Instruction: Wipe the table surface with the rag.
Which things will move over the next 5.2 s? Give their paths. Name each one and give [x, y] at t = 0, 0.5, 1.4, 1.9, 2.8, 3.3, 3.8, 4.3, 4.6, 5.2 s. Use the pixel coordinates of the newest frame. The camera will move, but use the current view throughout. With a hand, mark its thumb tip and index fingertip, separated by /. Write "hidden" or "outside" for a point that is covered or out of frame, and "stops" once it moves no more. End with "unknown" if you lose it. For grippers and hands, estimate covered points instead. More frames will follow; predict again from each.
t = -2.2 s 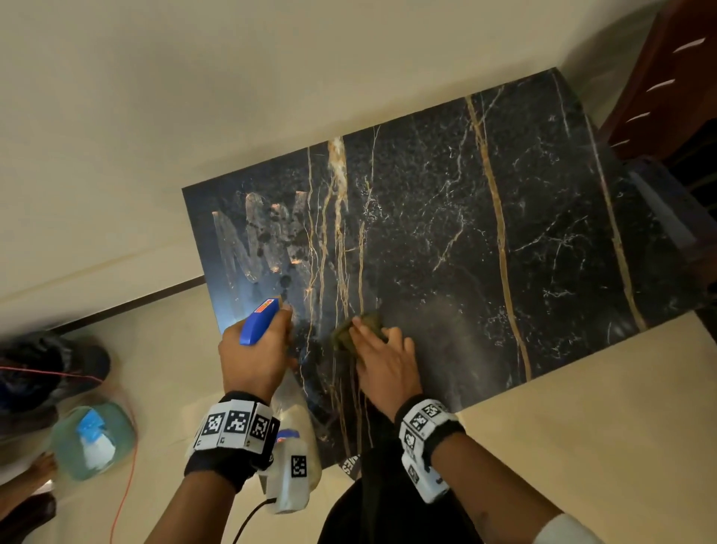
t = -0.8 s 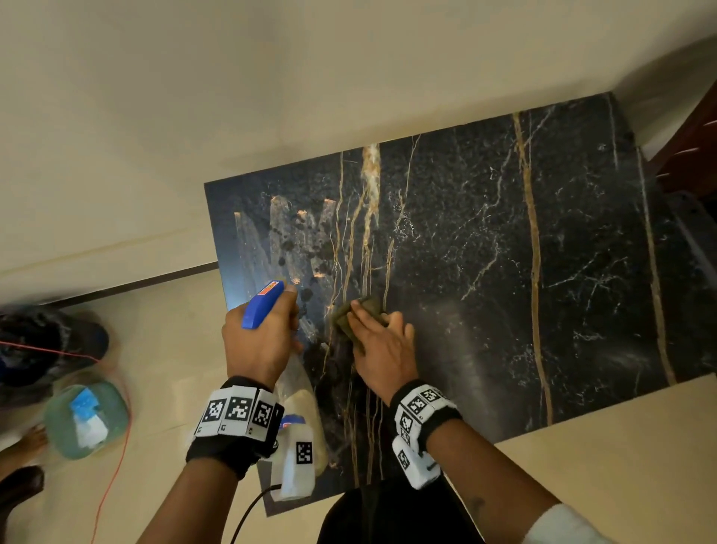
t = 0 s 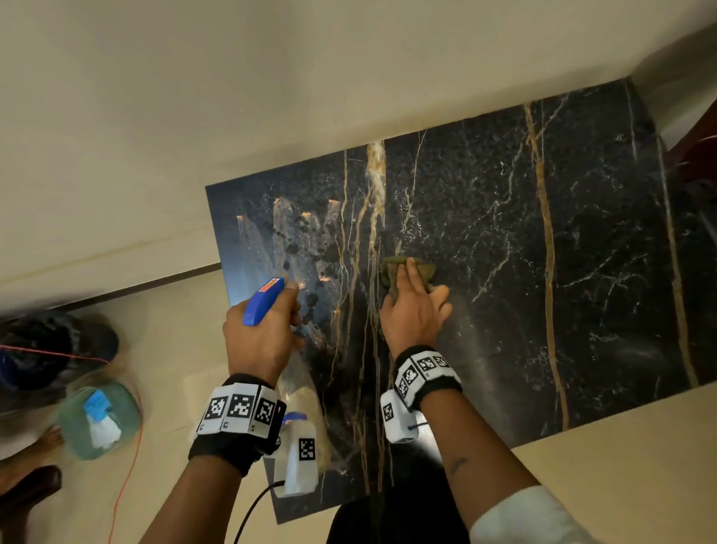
clear spray bottle with blue head: [263, 302] [254, 295] [261, 272] [259, 271] [253, 263] [237, 275] [181, 292] [152, 301] [156, 296] [186, 295]
olive green rag: [406, 273] [397, 253] [381, 213] [369, 192] [304, 196] [282, 180] [278, 176] [249, 190] [300, 192] [275, 243]
left hand: [290, 282]/[297, 308] [281, 275]/[290, 295] [285, 254]/[295, 276] [284, 252]/[294, 267] [277, 247]/[285, 267] [261, 256]/[270, 272] [209, 272]/[220, 292] [179, 281]/[190, 305] [181, 277]/[190, 301] [211, 278]/[217, 303]
right hand: [390, 293]/[400, 266] [381, 276]/[390, 248] [371, 234]/[371, 206] [360, 212]/[359, 185] [307, 216]/[298, 192] [282, 204]/[282, 185] [278, 195]/[279, 182] [246, 210]/[252, 192] [294, 209]/[302, 184] [275, 265]/[270, 236]

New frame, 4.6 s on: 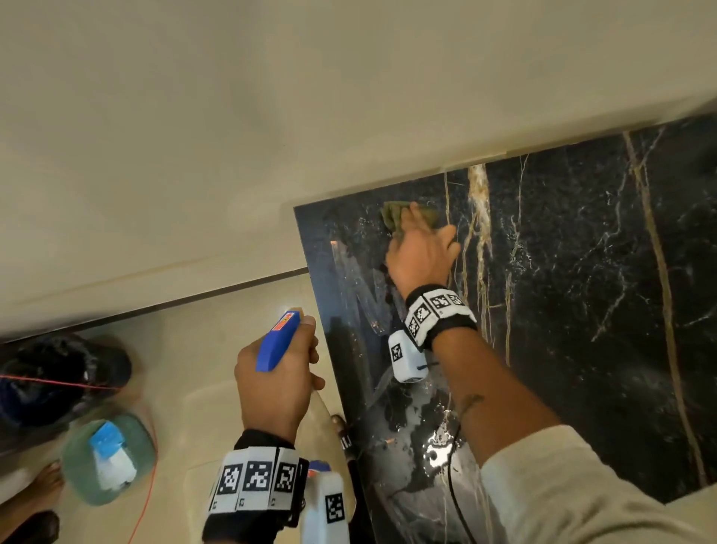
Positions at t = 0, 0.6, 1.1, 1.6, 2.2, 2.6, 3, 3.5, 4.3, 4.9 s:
clear spray bottle with blue head: [278, 341] [315, 340] [311, 365] [320, 386] [335, 398] [339, 426] [328, 461] [357, 484] outside outside
olive green rag: [406, 218] [382, 273] [381, 312] [391, 340] [406, 358] [397, 398] [405, 409] [416, 431] [484, 477] [524, 509]
left hand: [306, 317]/[317, 346] [344, 319]/[349, 349] [340, 345]/[347, 380] [349, 367]/[355, 401] [365, 383]/[365, 418] [369, 409]/[371, 447] [357, 441]/[358, 481] [389, 462]/[386, 496] outside outside
right hand: [399, 236]/[406, 208] [382, 299]/[375, 266] [377, 341]/[374, 305] [388, 371]/[384, 334] [409, 385]/[404, 347] [396, 433]/[387, 391] [399, 444]/[400, 399] [410, 469]/[408, 423] [475, 506]/[479, 462] [517, 539]/[520, 494]

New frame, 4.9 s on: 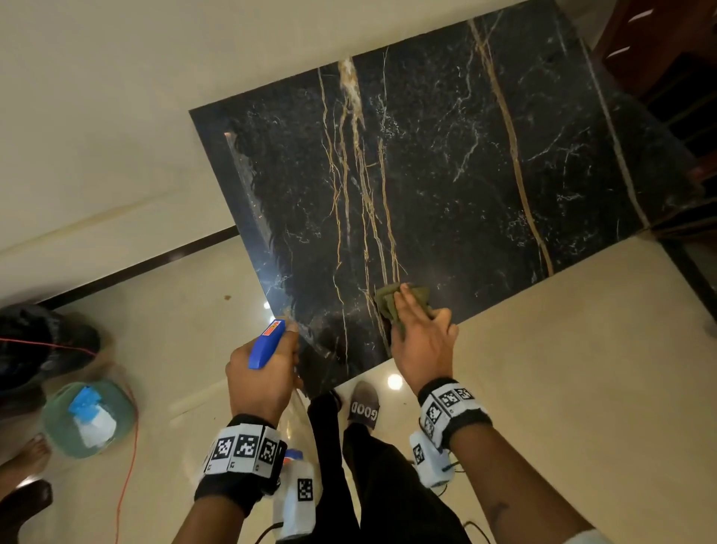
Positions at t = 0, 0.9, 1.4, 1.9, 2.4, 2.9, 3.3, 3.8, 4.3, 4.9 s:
clear spray bottle with blue head: [267, 344] [258, 361] [220, 368] [221, 320] [191, 272] [168, 268] [171, 253] [170, 231] [161, 223] [139, 223]
olive green rag: [400, 302] [321, 374] [302, 376] [300, 350] [279, 317] [278, 269] [268, 268] [261, 248] [255, 244] [247, 221]
left hand: [288, 326]/[296, 354] [281, 342]/[290, 362] [244, 347]/[254, 367] [249, 306]/[254, 326] [218, 259]/[225, 278] [192, 252]/[199, 273] [192, 238]/[200, 256] [190, 216]/[198, 234] [184, 208]/[192, 225] [161, 206]/[171, 223]
right hand: [397, 324]/[397, 292] [323, 406]/[313, 374] [299, 409]/[294, 376] [293, 388]/[293, 349] [278, 347]/[273, 315] [283, 292]/[269, 265] [271, 287]/[258, 263] [259, 265]/[253, 238] [253, 265]/[250, 238] [241, 237]/[240, 214]

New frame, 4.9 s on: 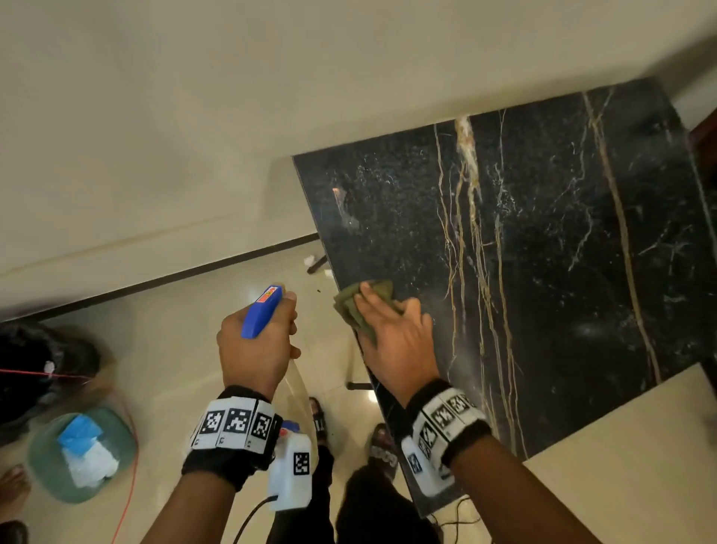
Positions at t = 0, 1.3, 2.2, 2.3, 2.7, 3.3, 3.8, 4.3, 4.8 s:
clear spray bottle with blue head: [261, 312] [283, 213] [266, 230] [266, 233] [258, 245] [252, 324] [260, 360] [278, 371] [302, 428]
olive green rag: [364, 304] [336, 195] [319, 210] [314, 195] [305, 195] [344, 197] [290, 177] [323, 211] [347, 280]
left hand: [287, 293]/[296, 313] [306, 197]/[313, 221] [289, 212]/[298, 237] [289, 215]/[297, 240] [282, 229]/[290, 252] [274, 301]/[282, 326] [276, 337]/[287, 352] [290, 345]/[307, 361] [308, 401]/[325, 414]
right hand: [358, 323]/[355, 294] [338, 217]/[332, 193] [322, 235]/[313, 207] [316, 216]/[307, 189] [312, 224]/[297, 203] [314, 249]/[328, 240] [303, 186]/[302, 176] [310, 264]/[328, 246] [335, 333]/[356, 316]

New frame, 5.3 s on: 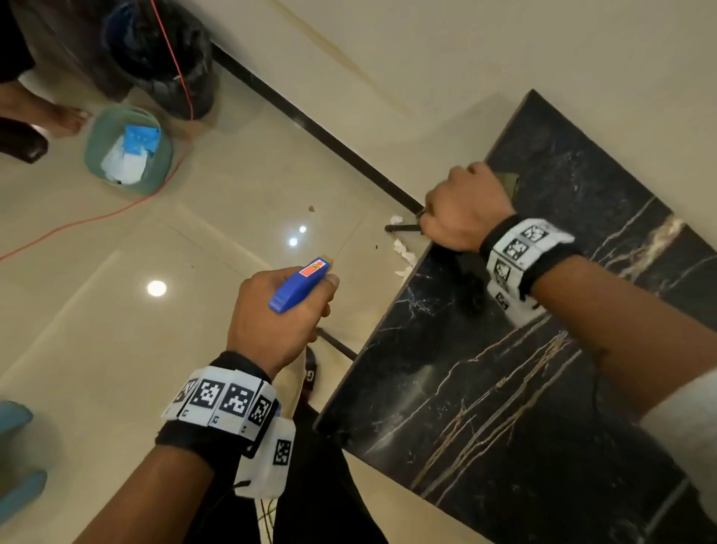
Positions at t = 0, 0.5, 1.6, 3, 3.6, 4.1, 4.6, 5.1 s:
clear spray bottle with blue head: [299, 285] [291, 336] [281, 389] [324, 363] [262, 364] [275, 369] [324, 415] [370, 491]
olive green rag: [493, 188] [453, 253] [353, 410] [360, 465] [370, 473] [349, 471] [353, 460] [446, 515]
left hand: [327, 272]/[328, 295] [327, 332]/[315, 341] [324, 386]/[311, 400] [364, 372]/[354, 396] [312, 381]/[293, 390] [321, 386]/[302, 402] [363, 428]/[353, 442] [398, 498]/[380, 536]
right hand: [423, 210]/[448, 222] [383, 274]/[412, 284] [299, 459]/[303, 429] [385, 471]/[401, 480] [402, 476]/[400, 463] [387, 468]/[375, 455] [377, 452]/[367, 440] [470, 508]/[464, 503]

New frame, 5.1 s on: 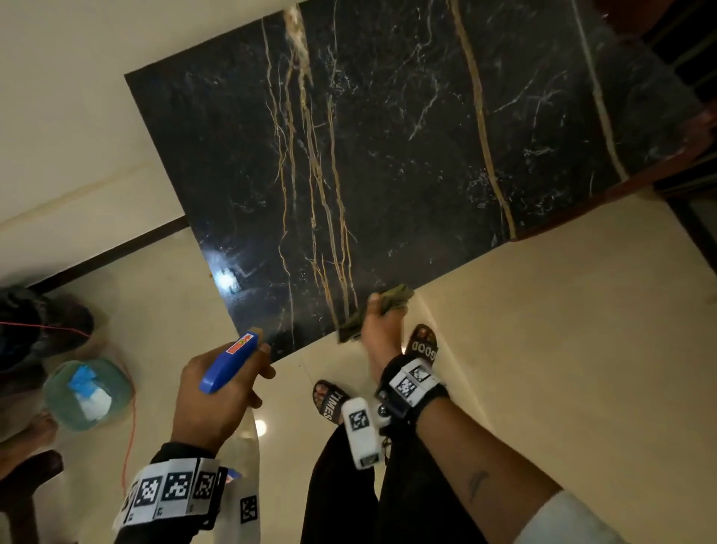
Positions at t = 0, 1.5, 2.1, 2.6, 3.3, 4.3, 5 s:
clear spray bottle with blue head: [229, 362] [410, 256] [426, 207] [451, 174] [554, 121] [562, 97] [536, 85]
olive green rag: [373, 313] [522, 231] [552, 210] [569, 200] [635, 165] [666, 163] [683, 130]
left hand: [259, 347]/[267, 370] [434, 248]/[436, 265] [456, 203]/[448, 230] [475, 180]/[470, 200] [573, 129]/[570, 150] [580, 100]/[582, 115] [562, 74]/[562, 100]
right hand: [373, 295]/[380, 296] [518, 214]/[522, 222] [547, 203]/[552, 203] [557, 199]/[562, 201] [620, 169]/[631, 163] [667, 160]/[677, 152] [694, 142]/[678, 121]

